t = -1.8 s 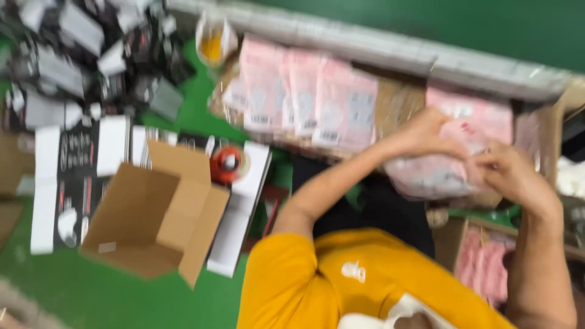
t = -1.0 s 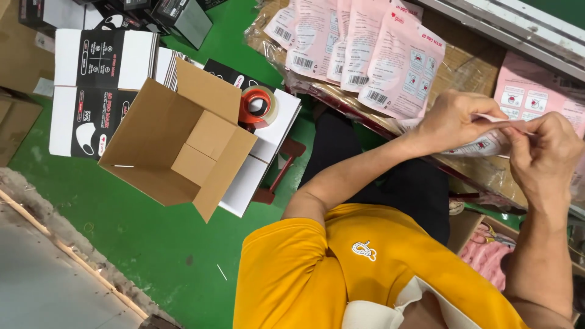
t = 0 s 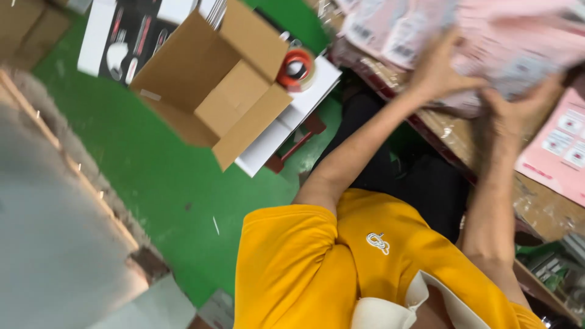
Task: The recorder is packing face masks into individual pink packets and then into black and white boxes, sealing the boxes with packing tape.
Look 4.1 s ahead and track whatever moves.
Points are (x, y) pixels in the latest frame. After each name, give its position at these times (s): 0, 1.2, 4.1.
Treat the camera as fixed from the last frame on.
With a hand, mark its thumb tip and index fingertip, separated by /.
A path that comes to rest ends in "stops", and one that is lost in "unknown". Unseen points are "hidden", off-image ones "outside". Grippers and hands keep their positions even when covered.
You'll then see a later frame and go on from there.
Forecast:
filled pink mask packet: (512, 50) (205, 96) (250, 112)
bunch of filled pink mask packets: (462, 64) (210, 113) hidden
left hand: (485, 87)/(462, 33) (198, 100)/(205, 94) outside
right hand: (478, 90)/(543, 61) (385, 120)/(408, 68) outside

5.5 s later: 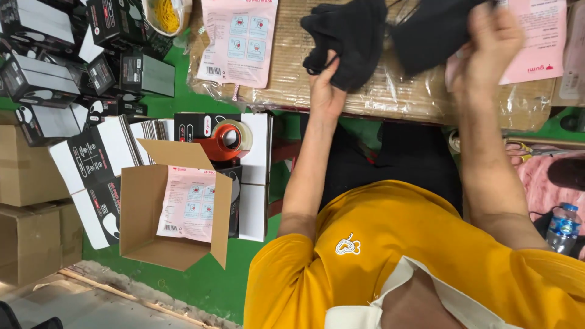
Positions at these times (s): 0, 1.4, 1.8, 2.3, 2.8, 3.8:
stack of black face masks: (352, 38) (399, 51) (388, 70) (565, 69) (574, 57) (501, 34)
pink mask packet: (526, 41) (526, 41) (526, 41) (500, 31) (494, 4) (458, 61)
left hand: (335, 59)/(330, 46) (388, 83)/(384, 56) (386, 85)/(385, 52) (498, 30)/(504, 10) (506, 47)/(515, 35) (478, 62)/(493, 25)
right hand: (480, 10)/(481, 24) (423, 41)/(431, 21) (382, 81)/(400, 27) (531, 77)/(535, 77) (545, 70)/(579, 48) (497, 64)/(497, 37)

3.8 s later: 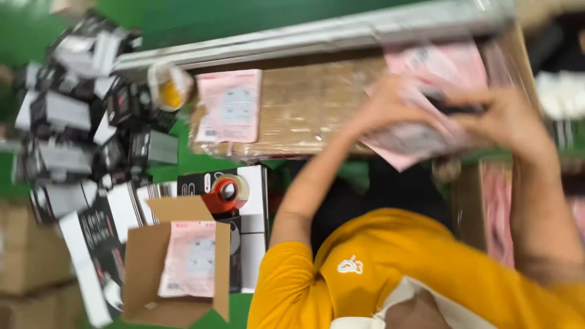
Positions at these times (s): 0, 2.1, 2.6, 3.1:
pink mask packet: (419, 126) (321, 66) stops
left hand: (433, 126)/(438, 99) (227, 49)/(220, 54) (239, 71)/(214, 58) (238, 80)/(210, 66)

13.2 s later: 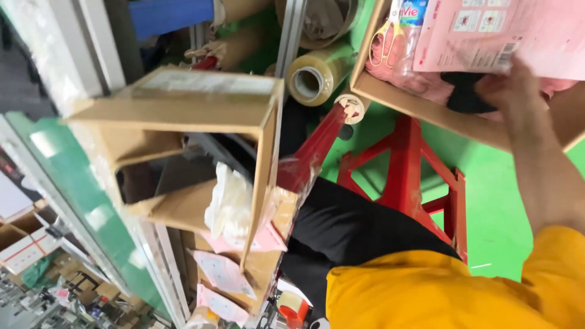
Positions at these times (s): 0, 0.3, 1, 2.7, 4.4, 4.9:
stack of empty pink packets: (503, 35) (535, 36) (495, 82) (197, 318) outside outside
few empty pink packets: (251, 238) (251, 238) (244, 173) (244, 193) stops
right hand: (500, 54)/(495, 54) (463, 45)/(451, 51) (436, 42)/(413, 59) (235, 289)/(216, 247) (188, 307)/(192, 301) unknown

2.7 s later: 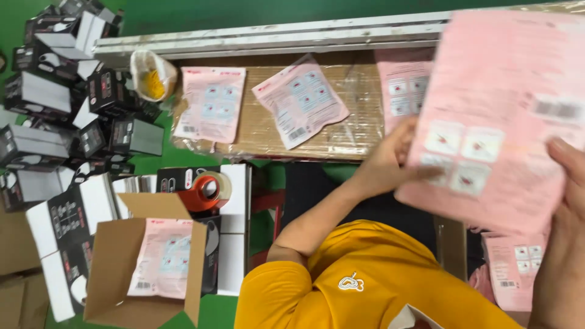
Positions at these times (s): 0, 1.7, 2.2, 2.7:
stack of empty pink packets: (503, 119) (226, 165) (266, 150) (380, 119)
left hand: (431, 177)/(438, 129) (223, 192)/(224, 162) (255, 177)/(258, 148) (354, 120)/(353, 100)
right hand: (528, 141)/(520, 107) (116, 62)/(125, 65) unknown

